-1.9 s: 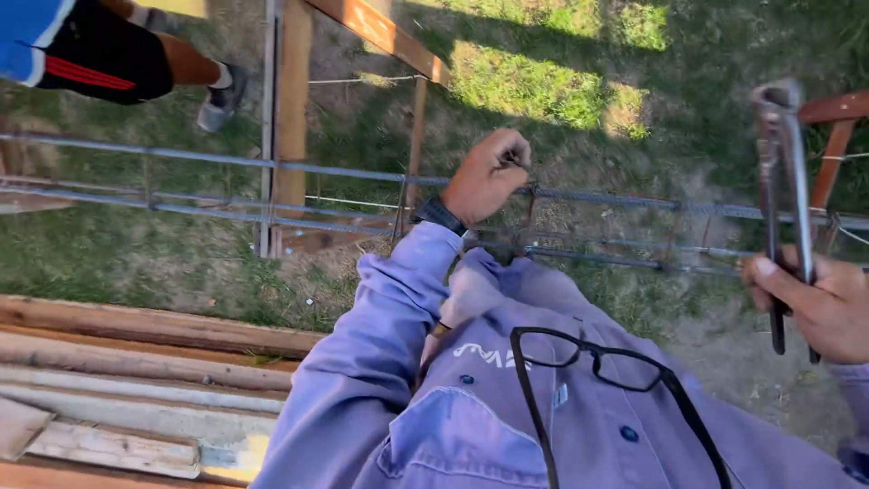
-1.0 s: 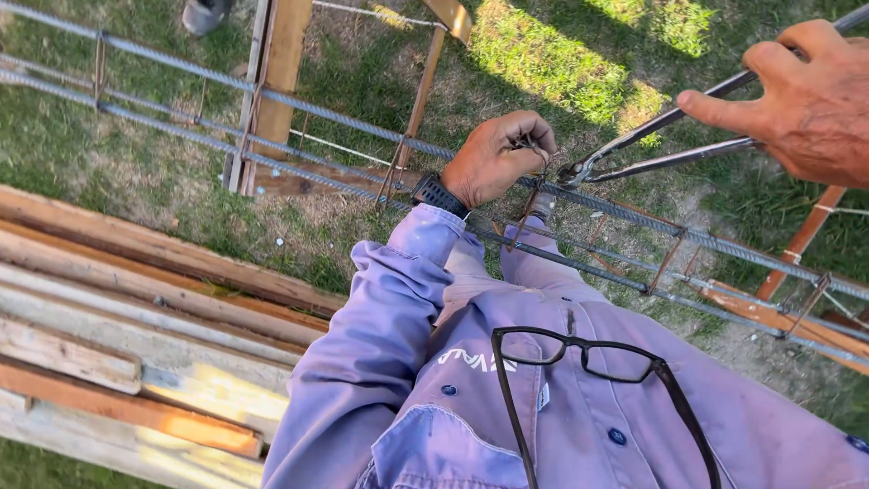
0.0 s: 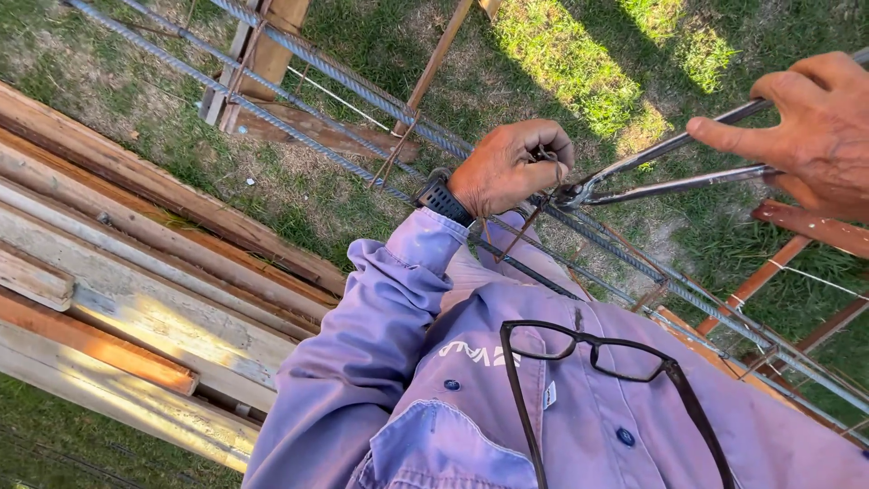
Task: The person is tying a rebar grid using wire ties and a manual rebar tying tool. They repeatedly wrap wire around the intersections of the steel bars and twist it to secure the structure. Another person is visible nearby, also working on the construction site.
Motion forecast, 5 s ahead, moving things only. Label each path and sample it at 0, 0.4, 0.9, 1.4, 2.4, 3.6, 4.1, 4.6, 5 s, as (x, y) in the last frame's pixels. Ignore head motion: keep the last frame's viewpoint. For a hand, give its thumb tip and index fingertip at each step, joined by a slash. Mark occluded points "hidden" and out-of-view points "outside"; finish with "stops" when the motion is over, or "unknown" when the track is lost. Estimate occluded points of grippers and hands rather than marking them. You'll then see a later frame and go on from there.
long steel tying pincers: (679, 163) (679, 168) (671, 172) (669, 178) (684, 122) (685, 132) (672, 91) (694, 141) (661, 142)
bundle of wire ties: (543, 155) (545, 155) (546, 153) (589, 156) hidden hidden hidden hidden hidden
left hand: (557, 168)/(564, 167) (559, 169)/(566, 167) (554, 173)/(570, 170) (590, 201)/(600, 130) (681, 188)/(662, 161) (700, 190)/(670, 148) (704, 149)/(676, 120) (697, 226)/(682, 155) (659, 189)/(655, 171)
right hand: (758, 195)/(690, 125) (752, 192)/(695, 131) (732, 194)/(759, 143) (740, 188)/(757, 177) (753, 77)/(770, 75) (785, 106)/(784, 113) (748, 50)/(735, 26) (787, 167)/(784, 122) (742, 121)/(750, 110)

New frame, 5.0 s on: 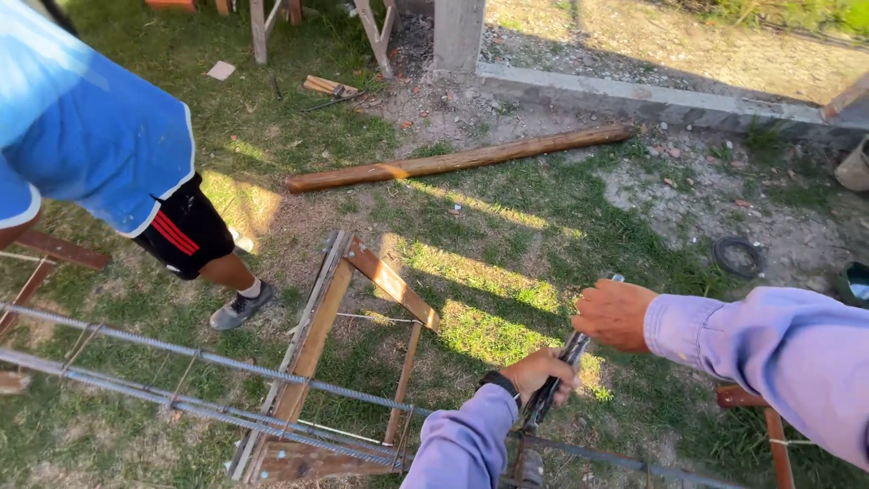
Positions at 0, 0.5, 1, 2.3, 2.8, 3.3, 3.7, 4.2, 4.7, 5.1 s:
long steel tying pincers: (568, 360) (635, 427) outside outside stops
bundle of wire ties: hidden hidden (467, 383) (476, 476) outside (451, 484) outside outside hidden hidden
left hand: (583, 386)/(573, 376) (616, 396)/(583, 411) (472, 347)/(478, 373) (484, 466)/(481, 460) (491, 487)/outside outside/(453, 480) outside/(441, 488) outside outside outside
right hand: (595, 333)/(594, 327) (673, 445)/(705, 465) outside outside outside outside outside outside outside outside

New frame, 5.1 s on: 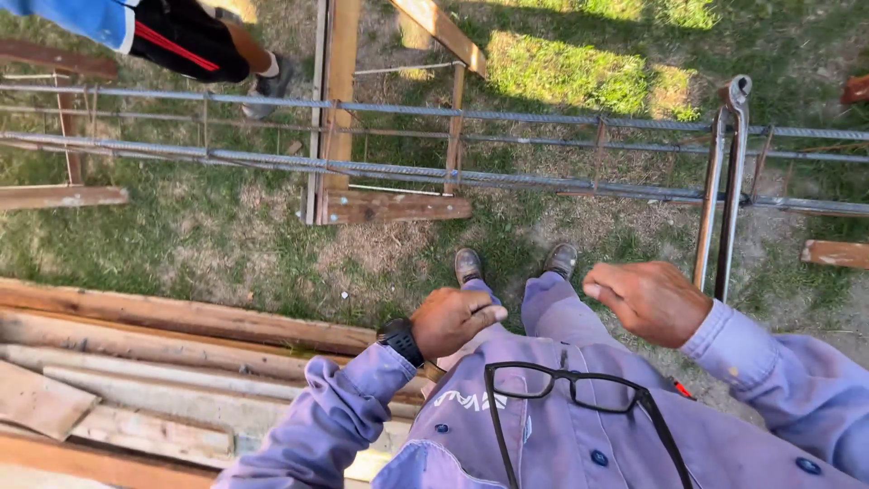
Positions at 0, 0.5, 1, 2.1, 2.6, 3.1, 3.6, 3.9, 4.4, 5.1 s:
single wire tie: hidden hidden (601, 171) (599, 184) (599, 193) (600, 188) (597, 185) (594, 185) (588, 184) (581, 184)
left hand: (500, 309)/(487, 317) (516, 233)/(524, 220) (591, 202)/(590, 192) (595, 197)/(594, 176) (593, 203)/(593, 183) (596, 198)/(589, 186) (593, 188)/(590, 172) (593, 200)/(581, 183) (589, 195)/(586, 173) (588, 221)/(575, 190)
right hand: (587, 288)/(595, 292) (631, 185)/(632, 168) (628, 137)/(627, 133) (618, 179)/(634, 186) (615, 210)/(613, 213) (626, 168)/(633, 179) (587, 163)/(596, 181) (585, 149)/(594, 159) (606, 177)/(594, 182) (581, 196)/(593, 186)

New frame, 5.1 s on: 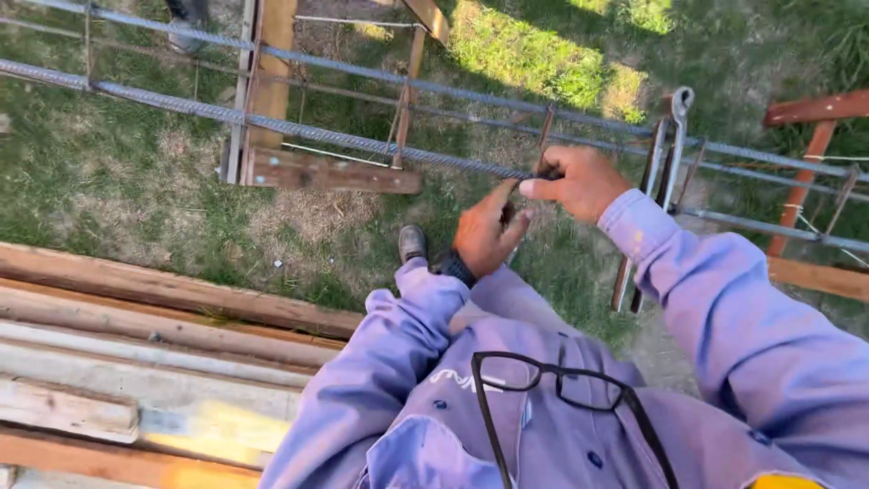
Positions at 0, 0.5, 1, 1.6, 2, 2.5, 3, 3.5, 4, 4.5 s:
long steel tying pincers: (660, 183) (660, 183) (660, 183) (660, 183) (660, 183) (660, 183) (642, 191) (525, 303) (515, 286) (516, 281)
bundle of wire ties: (508, 215) (513, 213) hidden hidden hidden (470, 252) (470, 229) (469, 230) (476, 229) (476, 232)
left hand: (529, 216)/(520, 183) (521, 215)/(514, 186) (524, 210)/(502, 194) (512, 208)/(494, 203) (516, 184)/(508, 190) (508, 197)/(528, 189) (507, 193)/(525, 188) stops
right hand: (526, 190)/(539, 181) (525, 184)/(543, 177) (518, 178)/(538, 179) (530, 175)/(537, 181) (540, 173)/(546, 186) (539, 177)/(562, 158) (604, 249)/(621, 236) (525, 340)/(524, 316) (509, 316)/(505, 288) (516, 308)/(510, 281)

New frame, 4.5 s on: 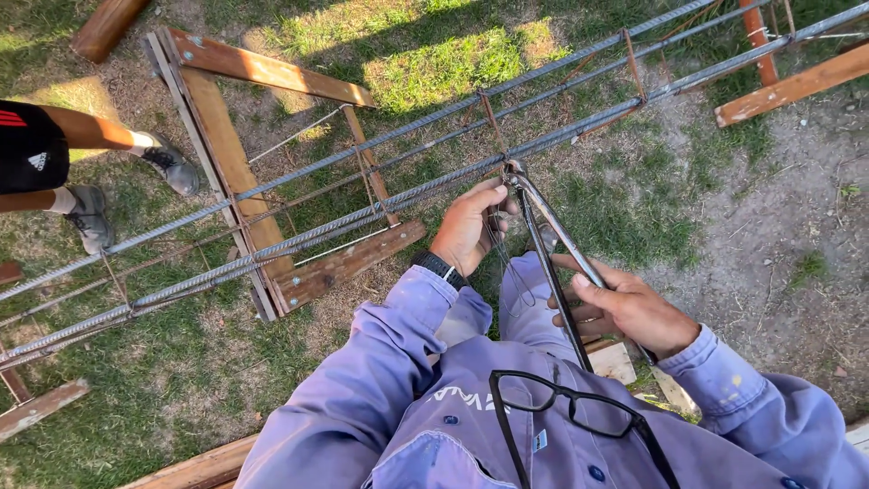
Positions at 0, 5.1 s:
long steel tying pincers: (558, 255) (621, 186)
left hand: (505, 191)/(509, 180) (344, 148)/(413, 160)
right hand: (574, 278)/(553, 259) (610, 265)/(614, 263)

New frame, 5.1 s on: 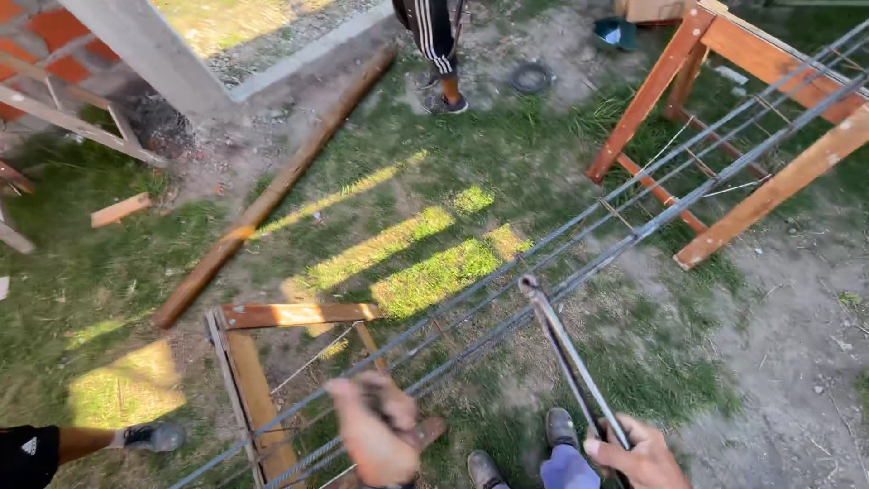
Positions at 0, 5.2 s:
long steel tying pincers: (573, 367) (620, 247)
right hand: (587, 444)/(593, 441) (629, 322)/(626, 348)

